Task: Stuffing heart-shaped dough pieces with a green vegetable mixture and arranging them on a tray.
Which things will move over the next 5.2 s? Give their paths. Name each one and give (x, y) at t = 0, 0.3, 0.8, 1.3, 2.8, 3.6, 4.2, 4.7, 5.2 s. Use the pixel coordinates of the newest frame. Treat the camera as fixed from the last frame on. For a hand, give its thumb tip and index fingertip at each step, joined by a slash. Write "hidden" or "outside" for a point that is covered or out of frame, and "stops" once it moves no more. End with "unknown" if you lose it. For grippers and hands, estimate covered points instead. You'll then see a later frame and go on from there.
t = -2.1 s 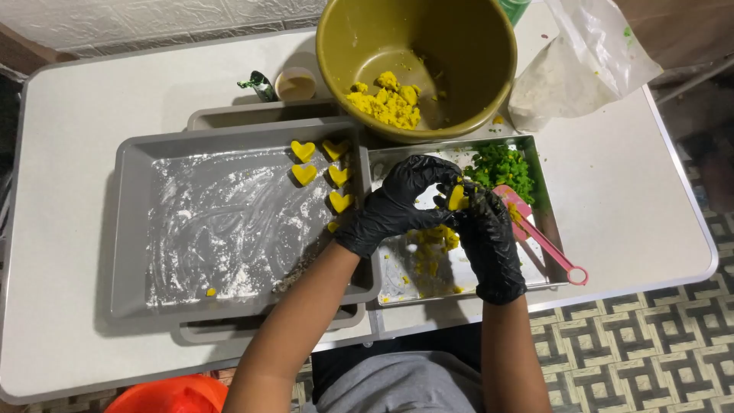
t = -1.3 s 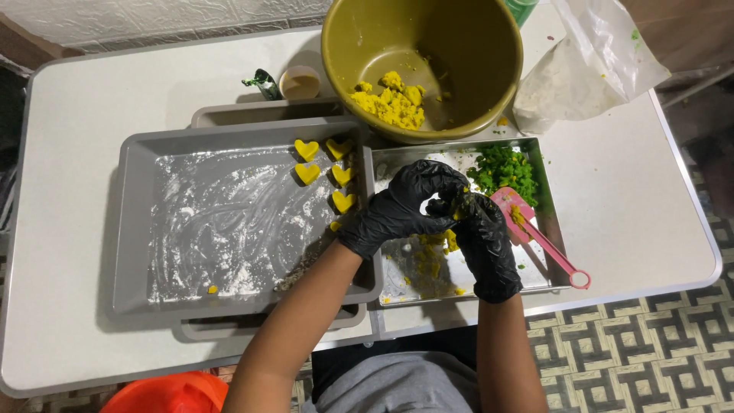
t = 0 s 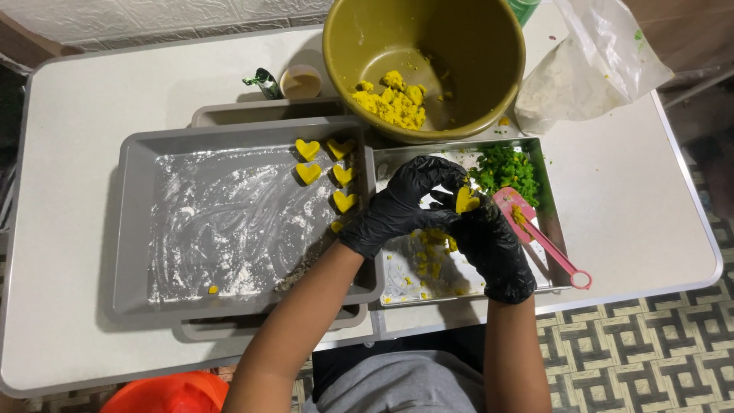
right hand: (478, 204)/(469, 200) (490, 201)/(464, 195) (484, 198)/(455, 198) (475, 216)/(478, 197) (481, 209)/(474, 195) (468, 217)/(474, 195) (469, 195)/(474, 178) (473, 201)/(476, 188) (478, 196)/(466, 185)

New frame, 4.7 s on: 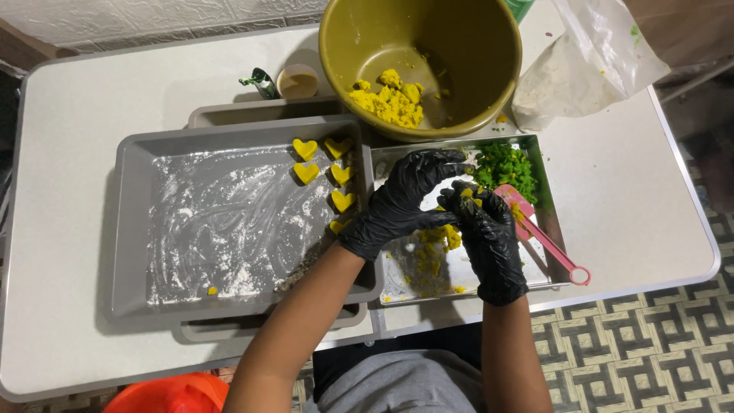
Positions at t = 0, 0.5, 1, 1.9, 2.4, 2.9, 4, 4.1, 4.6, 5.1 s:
metal heart-shaped cutter: (469, 200) (469, 197) (471, 196) (468, 202) (463, 203) (434, 145) (239, 104) (237, 104) (236, 107) (284, 114)
yellow dough heart: (468, 196) (467, 196) (468, 195) (468, 201) (452, 200) (464, 201) (295, 194) (295, 193) (307, 199) (307, 199)
left hand: (463, 222)/(467, 167) (460, 217)/(467, 179) (461, 214)/(467, 178) (463, 221)/(471, 186) (464, 215)/(471, 176) (441, 171)/(428, 123) (257, 118)/(222, 101) (248, 116)/(218, 100) (247, 119)/(220, 103) (291, 128)/(260, 99)
right hand: (472, 199)/(474, 186) (476, 194)/(464, 183) (479, 195)/(473, 178) (465, 202)/(464, 186) (480, 184)/(454, 182) (464, 212)/(463, 187) (288, 177)/(297, 177) (304, 200)/(310, 183) (356, 168)/(356, 150) (432, 213)/(429, 203)

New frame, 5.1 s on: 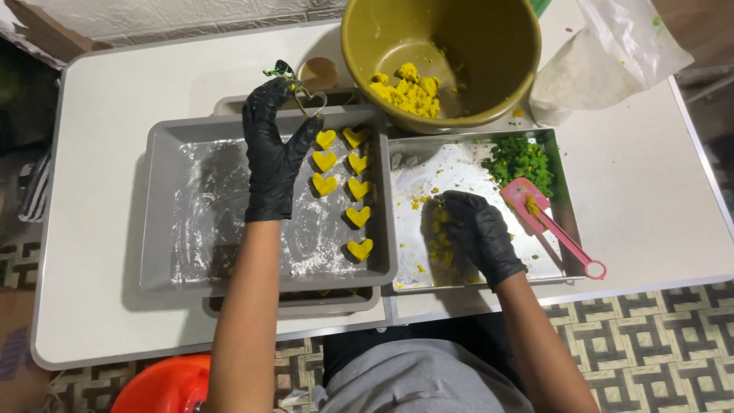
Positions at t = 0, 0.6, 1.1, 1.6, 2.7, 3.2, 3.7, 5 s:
metal heart-shaped cutter: (310, 100) (471, 151) (475, 157) (478, 156) (470, 153) stops
lump of yellow dough scraps: (445, 218) (500, 199) (510, 210) (504, 197) (521, 213) (507, 190) (510, 205) (499, 204)
left hand: (315, 115)/(288, 84) (464, 175)/(460, 135) (471, 180)/(469, 149) (475, 176)/(472, 147) (467, 175)/(462, 141) stops
right hand: (448, 203)/(445, 194) (521, 182)/(486, 174) (528, 182)/(505, 210) (532, 179)/(503, 172) (528, 189)/(517, 217) (530, 178)/(506, 174) (536, 178)/(509, 200) (517, 183)/(495, 181)

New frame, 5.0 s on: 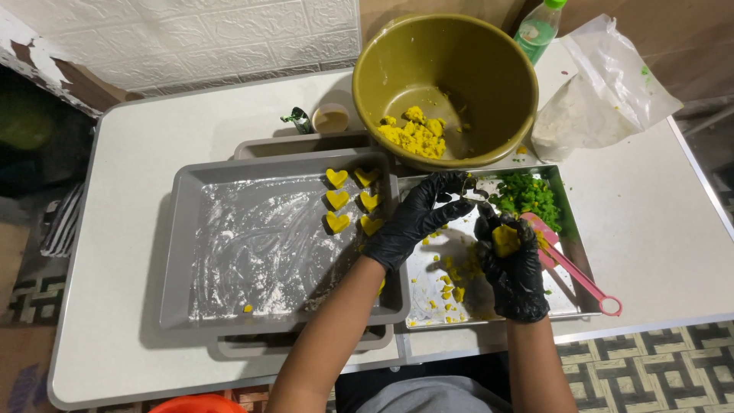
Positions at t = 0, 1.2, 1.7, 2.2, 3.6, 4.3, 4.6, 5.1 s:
metal heart-shaped cutter: (475, 189) (472, 193) (472, 191) (472, 190) (472, 190) (470, 191) (470, 195) (473, 212)
lump of yellow dough scraps: (505, 239) (489, 229) (507, 249) (504, 226) (499, 223) (510, 235) (526, 199) (487, 217)
left hand: (472, 209)/(468, 180) (469, 210)/(465, 182) (466, 209)/(464, 178) (468, 208)/(466, 177) (469, 210)/(466, 181) (468, 212)/(462, 184) (473, 220)/(465, 186) (475, 231)/(474, 194)
right hand: (522, 218)/(500, 216) (514, 216)/(492, 214) (525, 215)/(515, 244) (515, 215)/(505, 207) (524, 209)/(501, 205) (539, 213)/(502, 212) (528, 205)/(543, 190) (492, 202)/(503, 181)

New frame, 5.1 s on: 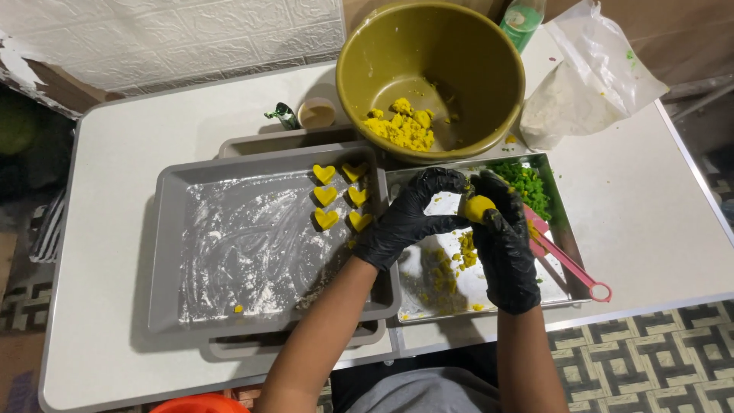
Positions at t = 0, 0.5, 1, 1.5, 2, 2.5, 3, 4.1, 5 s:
lump of yellow dough scraps: (479, 209) (477, 213) (476, 212) (468, 213) (462, 213) (470, 209) (469, 207) (472, 209) (473, 213)
right hand: (484, 194)/(495, 172) (470, 215)/(470, 206) (479, 222)/(482, 204) (502, 203)/(501, 193) (440, 223)/(476, 199) (501, 194)/(495, 184) (469, 210)/(458, 193) (474, 199)/(478, 194) (487, 209)/(475, 204)

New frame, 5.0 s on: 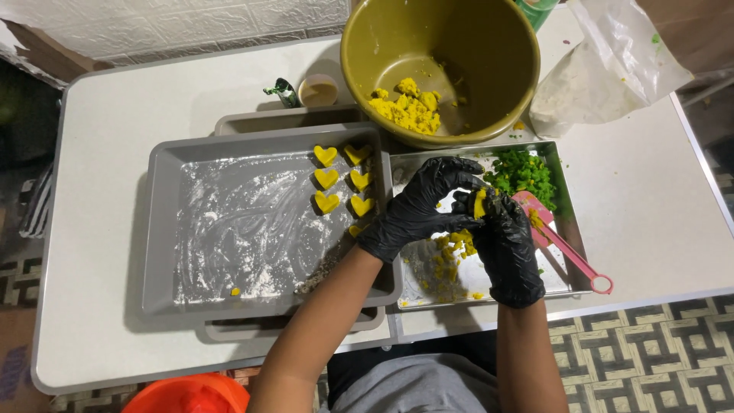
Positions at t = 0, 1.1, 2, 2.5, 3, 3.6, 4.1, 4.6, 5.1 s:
metal heart-shaped cutter: (483, 203) (483, 204) (477, 209) (481, 202) (475, 188) (481, 196) (477, 189) (476, 191) (483, 190)
lump of yellow dough scraps: (479, 203) (483, 205) (474, 210) (481, 203) (475, 188) (478, 196) (476, 189) (474, 192) (481, 192)
left hand: (478, 218)/(485, 176) (477, 218)/(482, 181) (480, 220)/(487, 189) (477, 216)/(481, 183) (470, 200)/(469, 162) (475, 209)/(479, 171) (474, 206)/(471, 164) (469, 204)/(469, 169) (469, 208)/(470, 163)
right hand: (493, 198)/(481, 194) (480, 190)/(477, 186) (489, 197)/(473, 177) (465, 213)/(479, 180) (494, 193)/(495, 178) (475, 204)/(480, 186) (510, 203)/(514, 189) (482, 199)/(483, 190) (485, 203)/(483, 200)

